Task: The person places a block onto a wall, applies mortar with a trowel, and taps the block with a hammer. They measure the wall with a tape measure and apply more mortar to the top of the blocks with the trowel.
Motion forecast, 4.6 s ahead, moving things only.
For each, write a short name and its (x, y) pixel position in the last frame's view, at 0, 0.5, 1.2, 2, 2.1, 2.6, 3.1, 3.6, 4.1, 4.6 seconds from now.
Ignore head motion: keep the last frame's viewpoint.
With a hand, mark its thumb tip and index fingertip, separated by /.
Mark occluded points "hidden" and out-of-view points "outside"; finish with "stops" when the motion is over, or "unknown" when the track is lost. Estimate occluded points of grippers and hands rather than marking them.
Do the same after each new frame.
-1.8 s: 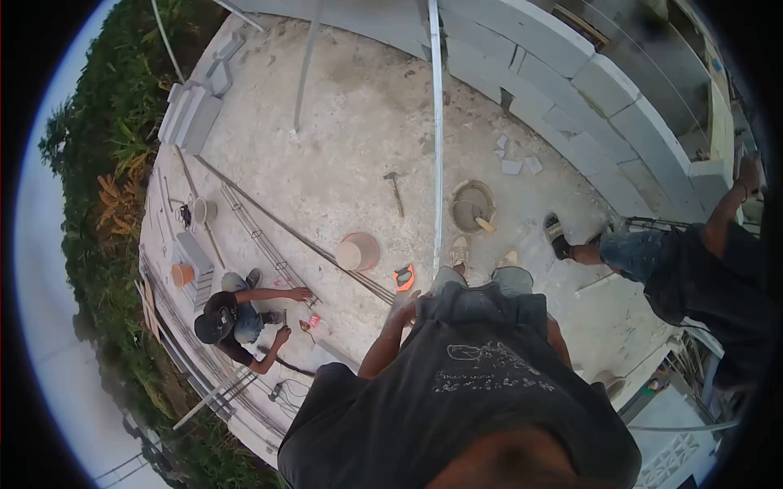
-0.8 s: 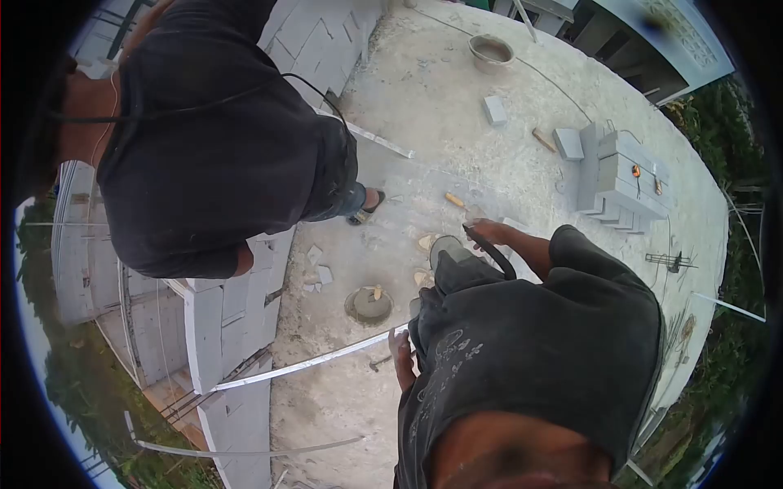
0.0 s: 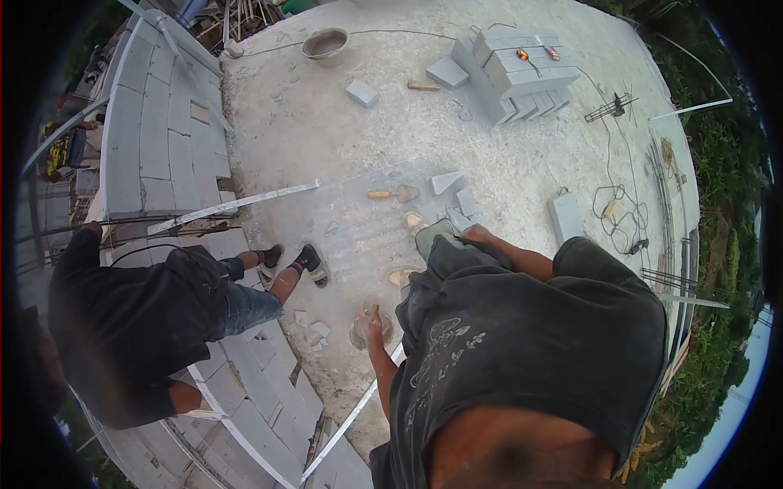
orange and black tape measure: (522, 55) (522, 55) (522, 55) (520, 51) (522, 53) (504, 132) (400, 168) (226, 137) (136, 218) (135, 281)
left hand: (377, 303)/(362, 302) (387, 296)/(379, 294) (430, 229)/(417, 240) (534, 181)/(523, 206) (537, 185)/(527, 211) (512, 131)/(504, 143) (391, 208)/(388, 211) (288, 415)/(289, 416) (229, 418)/(230, 413) (227, 422)/(234, 426)
right hand: (464, 244)/(463, 240) (484, 247)/(480, 241) (540, 143)/(543, 142) (520, 53)/(518, 46) (523, 55)/(520, 46) (516, 126)/(499, 122) (410, 169)/(387, 173) (241, 125)/(227, 137) (142, 209)/(135, 220) (139, 269)/(135, 279)

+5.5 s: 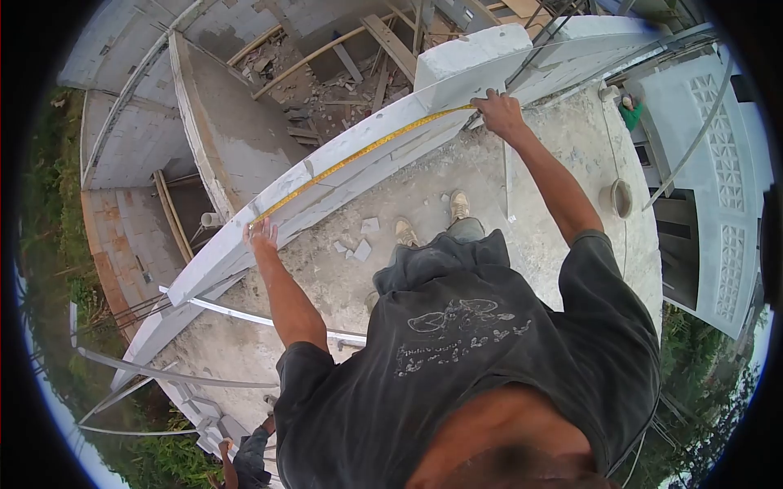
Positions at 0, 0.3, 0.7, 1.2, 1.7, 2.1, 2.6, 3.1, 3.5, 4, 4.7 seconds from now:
orange and black tape measure: (481, 106) (479, 102) (473, 103) (464, 104) (454, 105) (450, 109) (452, 122) (457, 143) (411, 170) (305, 177) (262, 208)
left hand: (256, 221)/(248, 221) (258, 221)/(245, 223) (249, 227)/(244, 227) (246, 230)/(241, 231) (251, 232)/(242, 235) (245, 233)/(243, 234) (243, 232)/(244, 232) (275, 275)/(274, 274) (228, 321)/(224, 325) (179, 299)/(183, 289) (178, 293)/(175, 296)
right hand: (487, 112)/(475, 101) (484, 106)/(472, 99) (477, 105)/(466, 101) (466, 107)/(458, 103) (461, 108)/(451, 101) (463, 109)/(454, 101) (470, 124)/(458, 112) (468, 145)/(457, 136) (419, 173)/(401, 168) (318, 179)/(307, 171) (274, 206)/(267, 200)

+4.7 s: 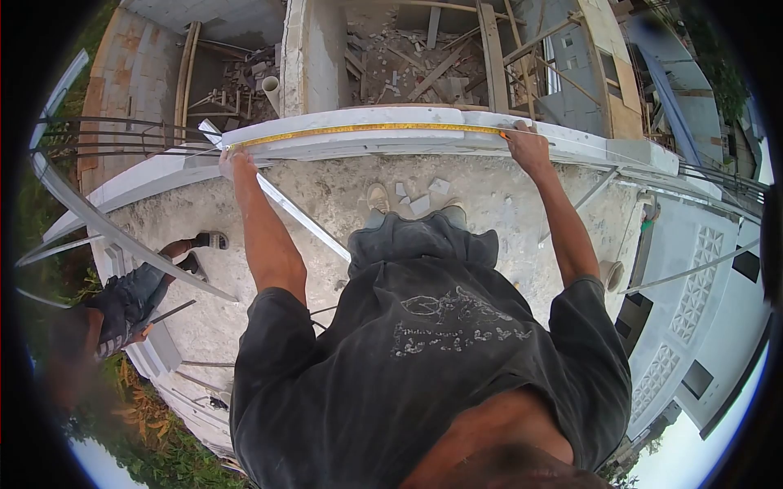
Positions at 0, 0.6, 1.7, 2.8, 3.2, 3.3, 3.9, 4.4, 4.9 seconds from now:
orange and black tape measure: (508, 134) (494, 131) (489, 134) (490, 134) (490, 132) (491, 133) (496, 184) (522, 213) (500, 267)
left hand: (240, 144)/(227, 145) (225, 143)/(222, 144) (226, 148)/(222, 150) (227, 149)/(223, 152) (225, 149)/(222, 150) (225, 150)/(221, 150) (253, 256)/(251, 257) (484, 191)/(475, 184) (483, 246)/(494, 241)
right hand: (512, 140)/(504, 128) (497, 135)/(488, 124) (493, 140)/(484, 130) (495, 137)/(485, 129) (494, 138)/(483, 128) (494, 138)/(484, 127) (500, 186)/(485, 175) (528, 226)/(522, 202) (515, 283)/(499, 249)

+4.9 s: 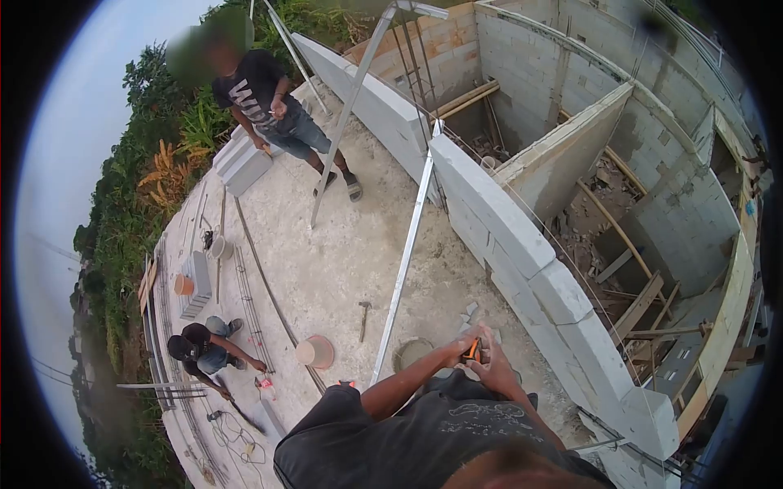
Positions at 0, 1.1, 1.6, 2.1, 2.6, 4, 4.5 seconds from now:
orange and black tape measure: (473, 350) (600, 454) (618, 424) (622, 405) (623, 411) (627, 418) (619, 424)
left hand: (480, 326)/(489, 337) (518, 305)/(514, 300) (536, 261)/(528, 254) (531, 250)/(523, 247) (531, 249)/(526, 245) stops
right hand: (470, 364)/(488, 333) (596, 449)/(602, 443) (614, 427)/(619, 425) (617, 409)/(620, 408) (621, 409)/(624, 409) (623, 418)/(625, 421) (615, 425)/(616, 428)

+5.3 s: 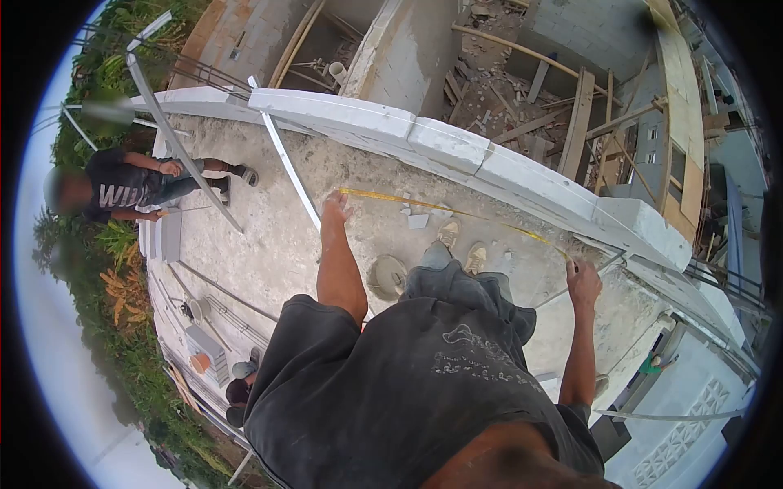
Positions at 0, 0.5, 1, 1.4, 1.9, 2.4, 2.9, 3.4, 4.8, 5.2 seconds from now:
orange and black tape measure: (573, 263) (506, 172) (415, 114) (427, 125) (426, 135) (424, 134) (425, 135) (425, 132) (415, 180) (481, 280)
left hand: (338, 185)/(337, 183) (259, 111)/(257, 112) (254, 102)/(252, 103) (254, 103)/(253, 104) (253, 102)/(253, 103) (251, 102)/(251, 103) (251, 102)/(250, 104) (250, 101)/(250, 104) (245, 122)/(248, 123) (483, 238)/(486, 224)
right hand: (571, 261)/(576, 260) (503, 170)/(510, 170) (418, 118)/(427, 120) (419, 122)/(427, 123) (420, 130)/(429, 131) (419, 132)/(428, 133) (419, 133)/(428, 133) (420, 130)/(428, 130) (399, 176)/(410, 170) (471, 279)/(490, 272)

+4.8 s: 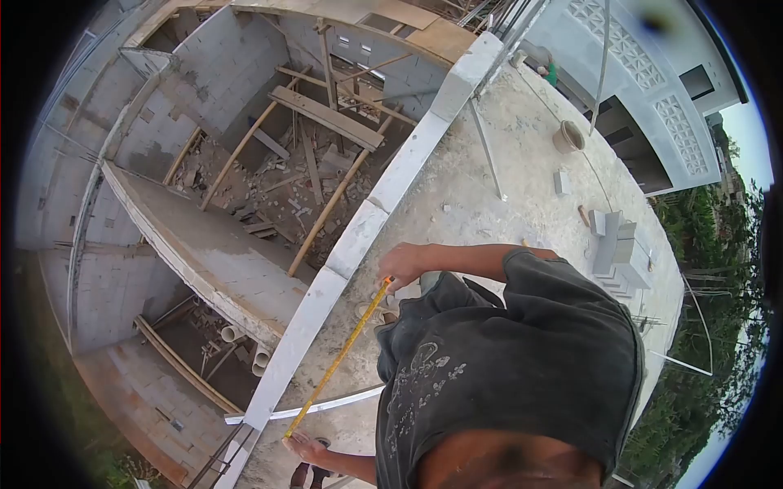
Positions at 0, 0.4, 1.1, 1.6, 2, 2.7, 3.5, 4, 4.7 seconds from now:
orange and black tape measure: (389, 280) (492, 233) (522, 163) (546, 160) (555, 174) (537, 271) (532, 295) (526, 309) (547, 307)
left hand: (284, 437)/(283, 434) (462, 225)/(446, 221) (521, 136)/(524, 151) (516, 185)/(504, 192) (534, 232)/(513, 245) (575, 386)/(567, 394) (579, 296)/(575, 294) (591, 304)/(582, 303) (599, 384)/(594, 390)
right hand: (392, 293)/(384, 282) (491, 242)/(485, 224) (552, 174)/(556, 151) (552, 169)/(537, 150) (553, 174)/(544, 169) (550, 276)/(527, 273) (543, 301)/(520, 303) (535, 308)/(518, 313) (547, 318)/(542, 314)

